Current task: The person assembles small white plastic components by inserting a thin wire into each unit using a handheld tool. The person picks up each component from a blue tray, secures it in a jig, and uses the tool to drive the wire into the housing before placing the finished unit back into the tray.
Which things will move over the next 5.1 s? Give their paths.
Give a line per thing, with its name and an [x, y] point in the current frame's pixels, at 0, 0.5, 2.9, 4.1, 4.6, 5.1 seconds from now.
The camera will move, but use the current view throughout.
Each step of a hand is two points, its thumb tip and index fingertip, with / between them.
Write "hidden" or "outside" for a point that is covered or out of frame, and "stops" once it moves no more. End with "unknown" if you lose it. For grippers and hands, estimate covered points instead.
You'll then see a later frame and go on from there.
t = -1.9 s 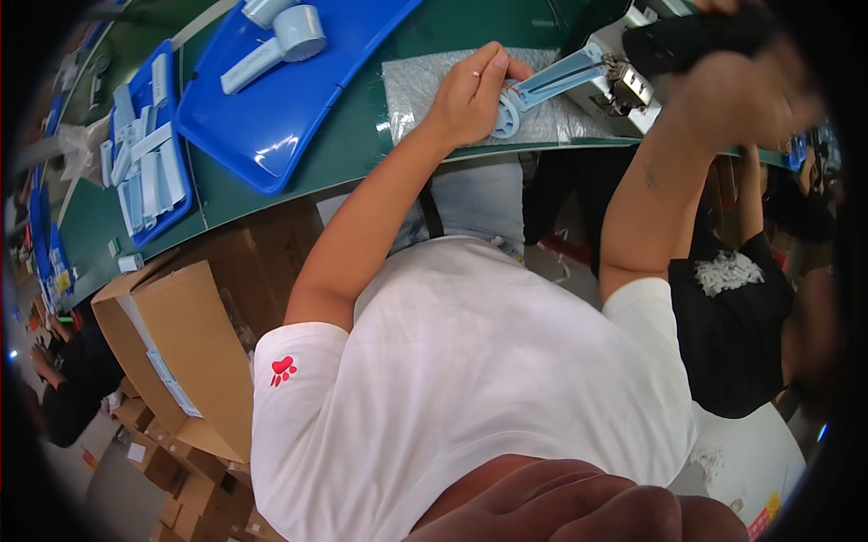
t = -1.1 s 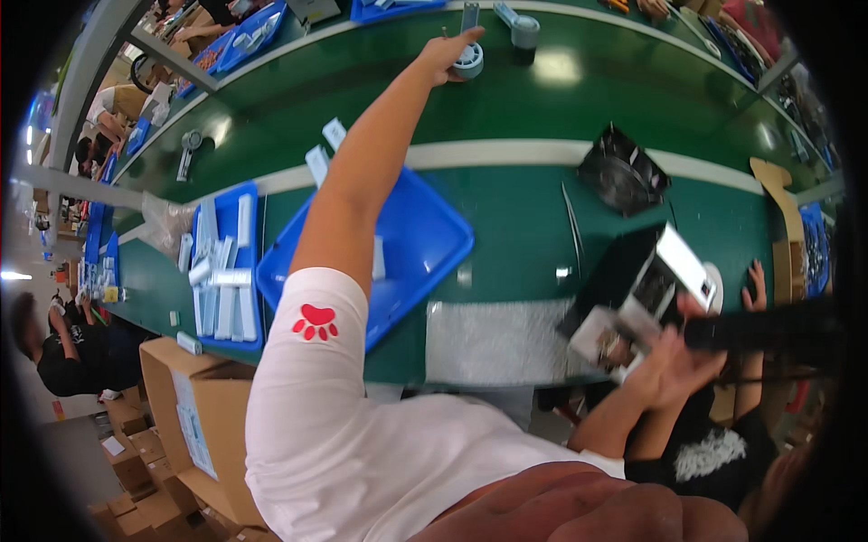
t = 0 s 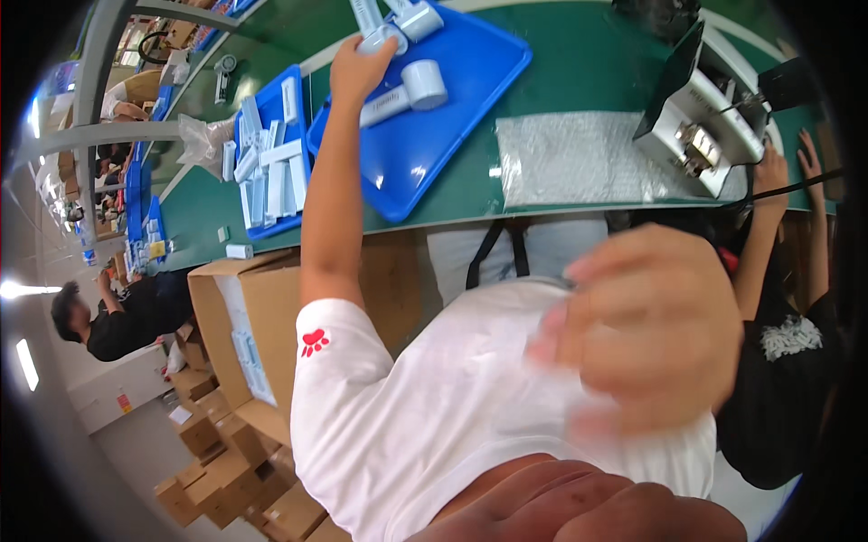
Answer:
light blue handheld fan housing: [378, 33] [585, 116] [617, 140] stops
black electric screwdriver: [789, 84] [789, 84] [725, 96] hidden hidden [736, 115]
left hand: [394, 42]/[360, 37] [579, 149]/[568, 98] [586, 135]/[592, 125] [575, 128]/[594, 130] stops
right hand: [561, 385]/[551, 379] [597, 108]/[595, 80] unknown

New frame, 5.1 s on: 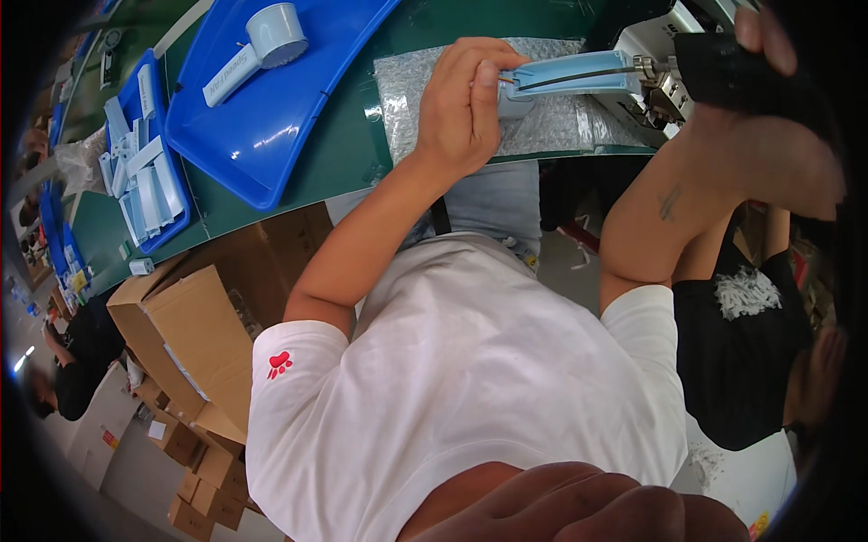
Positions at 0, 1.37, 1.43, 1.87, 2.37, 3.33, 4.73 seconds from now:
light blue handheld fan housing: outside outside outside outside outside outside [553, 70]
black electric screwdriver: [739, 76] [750, 70] [751, 69] [757, 80] [762, 116] hidden hidden

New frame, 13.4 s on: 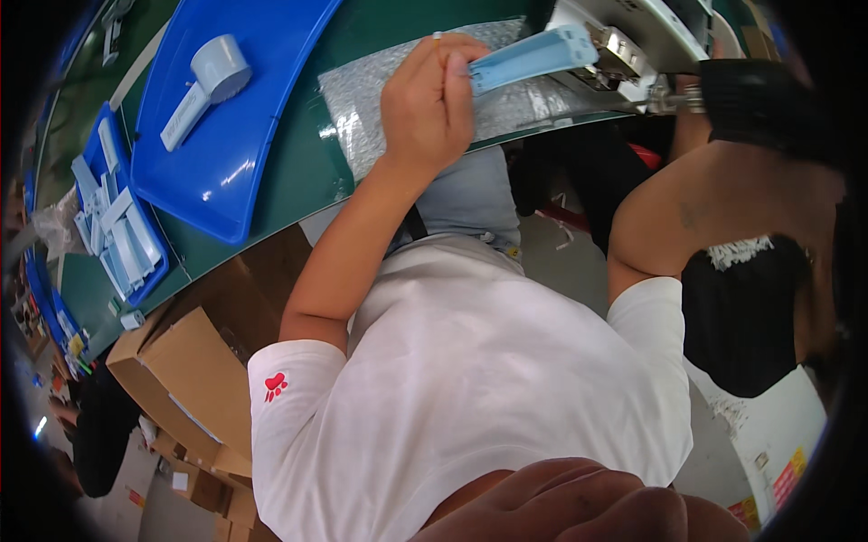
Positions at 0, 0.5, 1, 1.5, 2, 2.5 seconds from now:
light blue handheld fan housing: [522, 60] [528, 67] [531, 74] outside hidden hidden
light blue handheld fan housing: [208, 85] [208, 85] [208, 85] [208, 85] [208, 85] [221, 69]
left hand: [461, 55]/[481, 59] [461, 54]/[485, 58] [463, 58]/[486, 61] outside unknown

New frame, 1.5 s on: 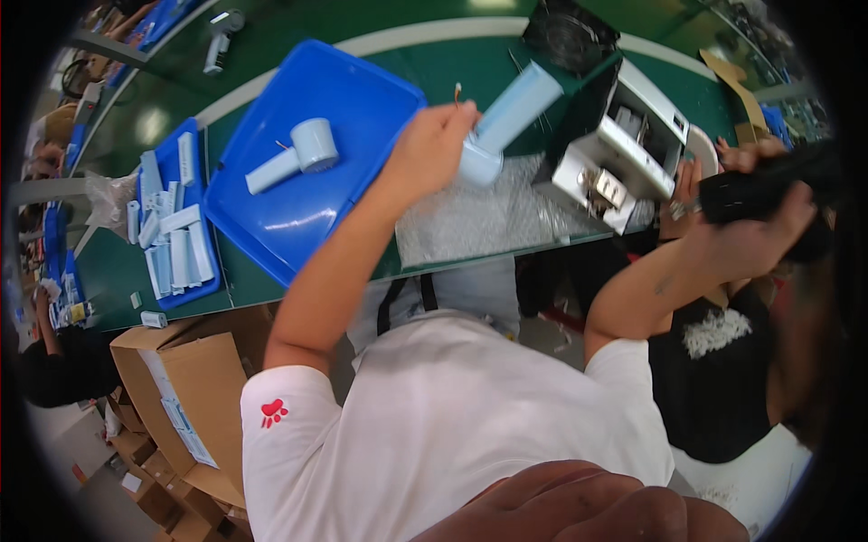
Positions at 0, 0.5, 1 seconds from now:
light blue handheld fan housing: [502, 125] outside hidden
light blue handheld fan housing: [298, 154] [298, 154] [313, 144]
black electric screwdriver: [759, 187] [754, 141] [735, 132]
left hand: [470, 105]/[477, 125] outside [322, 156]/[315, 110]
right hand: [791, 202]/[791, 152] [704, 159]/[728, 128] [673, 215]/[707, 192]

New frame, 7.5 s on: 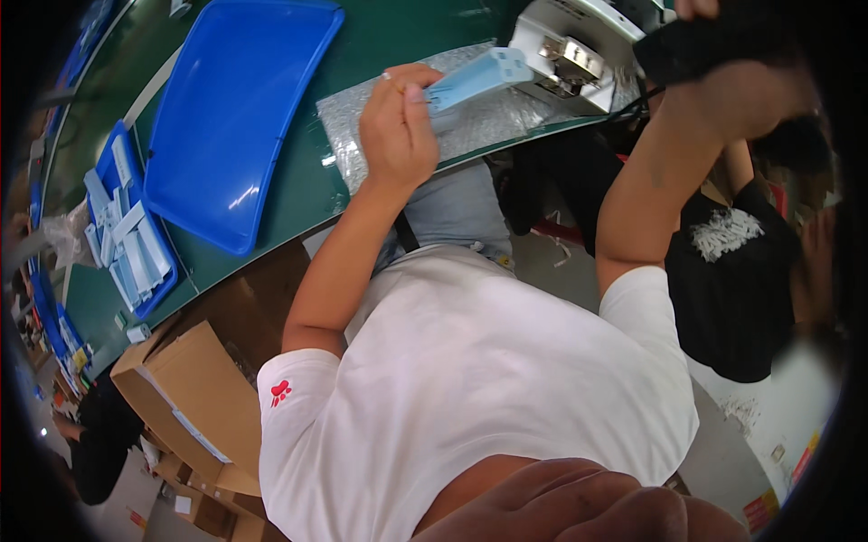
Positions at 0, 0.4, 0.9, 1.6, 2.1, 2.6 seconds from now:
light blue handheld fan housing: [468, 81] [480, 83] [480, 87] [485, 93] [468, 81] [362, 78]
black electric screwdriver: hidden [609, 15] [615, 16] [621, 41] [610, 5] hidden
left hand: [413, 83]/[435, 84] [422, 84]/[444, 84] [418, 83]/[443, 84] [421, 84]/[446, 87] [415, 83]/[437, 78] [324, 88]/[352, 69]

